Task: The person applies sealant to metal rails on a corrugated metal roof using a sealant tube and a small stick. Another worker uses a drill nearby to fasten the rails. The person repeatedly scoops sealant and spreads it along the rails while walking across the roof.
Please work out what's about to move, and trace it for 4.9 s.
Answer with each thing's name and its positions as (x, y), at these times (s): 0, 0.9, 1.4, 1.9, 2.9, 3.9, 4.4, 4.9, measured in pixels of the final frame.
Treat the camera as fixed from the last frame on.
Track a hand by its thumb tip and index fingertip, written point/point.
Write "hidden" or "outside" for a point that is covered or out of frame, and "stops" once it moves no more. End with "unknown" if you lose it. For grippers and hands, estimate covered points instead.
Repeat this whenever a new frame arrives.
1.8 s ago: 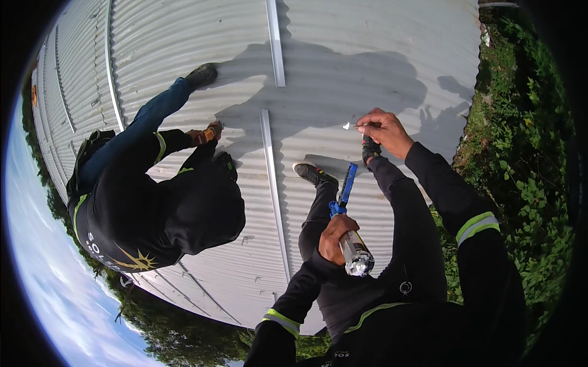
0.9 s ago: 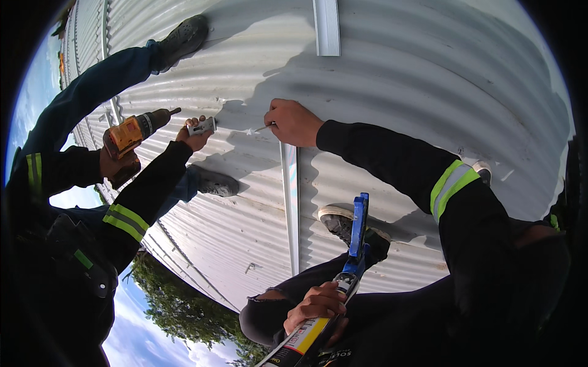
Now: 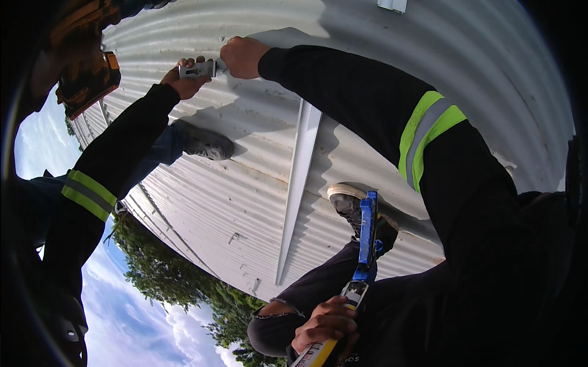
blue caulking gun with sealant tube: (344, 312) (342, 310) (342, 312) (347, 320) (368, 329) (380, 326) (384, 324) (383, 321)
small sealant-tipped stick: (221, 66) (219, 62) (220, 63) (246, 37) (389, 100) stops
left hand: (359, 331)/(338, 330) (360, 330)/(339, 328) (360, 327)/(340, 325) (368, 336)/(349, 336) (402, 319)/(387, 316) (414, 317)/(405, 310) (415, 315)/(402, 307) (414, 314)/(401, 305)
right hand: (236, 65)/(235, 62) (225, 55)/(231, 51) (228, 62)/(229, 60) (263, 44)/(265, 39) (409, 103)/(409, 104) (411, 98)/(409, 97) stops

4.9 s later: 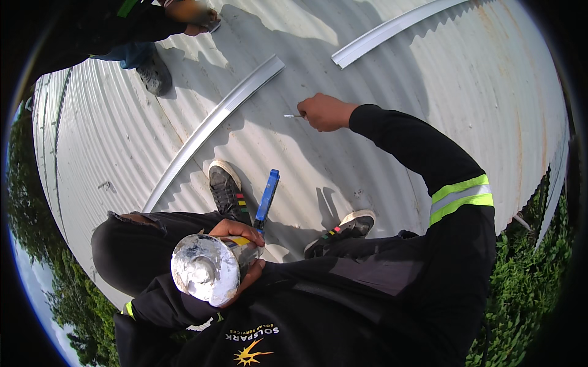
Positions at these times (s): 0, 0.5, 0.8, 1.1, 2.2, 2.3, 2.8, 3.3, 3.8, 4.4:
blue caulking gun with sealant tube: (231, 255) (233, 248) (235, 244) (234, 243) (235, 242) (235, 242) (238, 237) (240, 235) (242, 235) (222, 205)
small sealant-tipped stick: (294, 116) (296, 114) (295, 114) (295, 114) (295, 113) (294, 113) (295, 113) (294, 112) (295, 113) (244, 110)
left hand: (262, 262)/(252, 237) (266, 261)/(257, 236) (266, 260)/(260, 238) (265, 260)/(260, 238) (266, 260)/(263, 237) (266, 260)/(264, 237) (268, 261)/(267, 238) (269, 261)/(267, 240) (270, 260)/(268, 238) (257, 230)/(238, 201)
right hand: (312, 118)/(310, 120) (313, 117)/(310, 119) (310, 116)/(311, 116) (311, 116)/(308, 118) (309, 115)/(309, 115) (309, 115)/(309, 115) (311, 116)/(308, 117) (307, 113)/(308, 115) (310, 115)/(309, 116) (249, 123)/(250, 126)

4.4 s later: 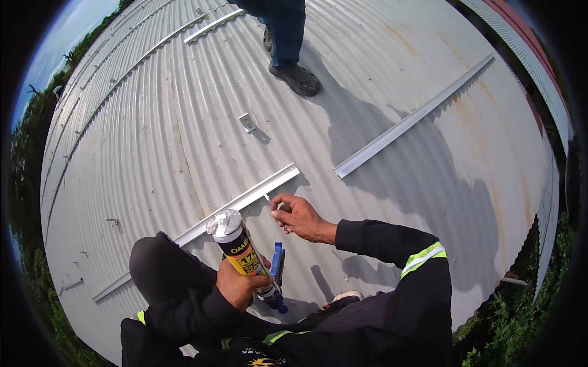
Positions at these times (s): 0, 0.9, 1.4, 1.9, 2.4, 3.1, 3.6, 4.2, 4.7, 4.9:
blue caulking gun with sealant tube: (248, 262) (275, 245) (283, 223) (285, 235) (286, 236) (351, 195) (385, 219) (352, 232) (349, 231) (346, 230)
small sealant-tipped stick: (270, 201) hidden hidden hidden hidden (364, 146) (438, 180) (376, 184) (368, 186) (369, 186)
left hand: (271, 284)/(260, 262) (286, 266)/(283, 245) outside/(378, 361) outside outside (280, 237)/(273, 210) (363, 205)/(349, 214) (343, 226)/(348, 225) (355, 224)/(358, 226) (356, 223)/(359, 225)
right hand: (273, 211)/(272, 213) (255, 253)/(248, 227) (264, 215)/(264, 199) (265, 231)/(269, 220) (267, 235)/(266, 217) (341, 183)/(344, 153) (386, 212)/(414, 174) (330, 230)/(349, 187) (320, 230)/(339, 192) (315, 232)/(339, 191)

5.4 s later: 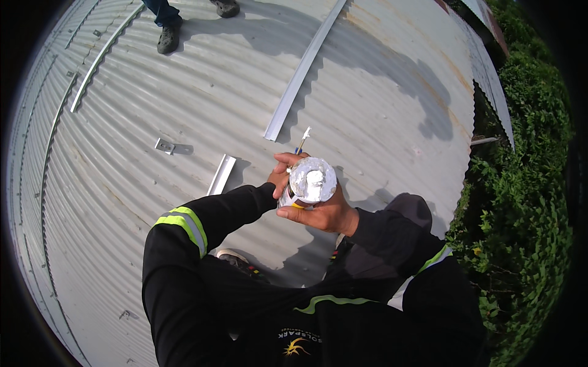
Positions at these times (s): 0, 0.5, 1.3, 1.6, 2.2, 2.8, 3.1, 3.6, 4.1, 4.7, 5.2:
blue caulking gun with sealant tube: (305, 186) (305, 185) (300, 205) (300, 201) (322, 145) (310, 142) (284, 142) (244, 128) stops
small sealant-tipped stick: (303, 140) (307, 140) (298, 152) (302, 149) (361, 102) (347, 107) (385, 97) (337, 141) (333, 143) (330, 150) (322, 148)
left hand: (311, 171)/(314, 169) (297, 164)/(301, 163) (288, 144)/(290, 153) (291, 153)/(292, 145) (294, 168)/(316, 145) (315, 172)/(313, 147) (293, 157)/(286, 134) (259, 129)/(249, 110) (254, 119)/(240, 100) (259, 119)/(243, 100) (260, 117)/(241, 98)
right hand: (280, 213)/(278, 161) (279, 211)/(281, 155) (281, 224)/(273, 171) (285, 217)/(277, 167) (318, 139)/(326, 120) (301, 165)/(320, 111) (371, 130)/(357, 108) (354, 161)/(352, 144) (347, 160)/(346, 150) (342, 165)/(342, 155) (339, 161)/(324, 159)

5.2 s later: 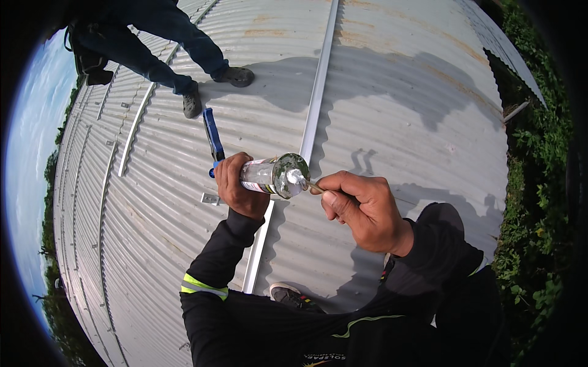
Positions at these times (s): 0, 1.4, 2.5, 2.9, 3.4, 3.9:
blue caulking gun with sealant tube: (259, 175) (262, 173) (266, 170) (269, 171) (310, 191) (349, 198)
small sealant-tipped stick: (311, 185) (322, 177) (332, 168) (338, 153) (364, 127) (380, 115)
left hand: (270, 166)/(248, 155) (271, 167)/(252, 157) (265, 166)/(253, 155) (270, 169)/(257, 158) (317, 204)/(307, 187) (352, 223)/(345, 197)
right hand: (327, 194)/(317, 193) (333, 182)/(333, 179) (347, 178)/(347, 179) (352, 162)/(354, 165) (370, 141)/(366, 143) (386, 134)/(378, 130)

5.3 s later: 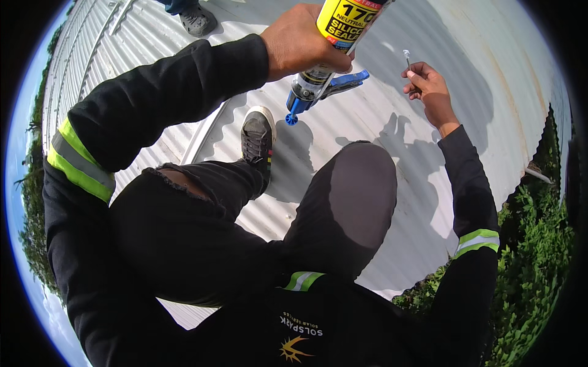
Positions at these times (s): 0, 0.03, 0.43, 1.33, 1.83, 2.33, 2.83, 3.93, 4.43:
blue caulking gun with sealant tube: (335, 46) (340, 47) (378, 97) (409, 116) (400, 111) (399, 118) (386, 107) (401, 109) (385, 132)
small sealant-tipped stick: (408, 61) (409, 59) (417, 71) (437, 101) (432, 94) (413, 80) (403, 74) (396, 47) (313, 17)
left hand: (341, 71)/(342, 53) (344, 75)/(346, 58) (369, 124)/(378, 104) (390, 131)/(409, 110) (385, 129)/(411, 101) (382, 130)/(416, 95) (372, 120)/(407, 81) (376, 105)/(397, 63) (311, 38)/(315, 30)
right hand: (404, 70)/(400, 73) (406, 68)/(402, 71) (427, 100)/(424, 100) (429, 124)/(437, 115) (420, 125)/(426, 112) (409, 107)/(426, 102) (395, 102)/(410, 94) (394, 117)/(418, 99) (378, 148)/(399, 122)

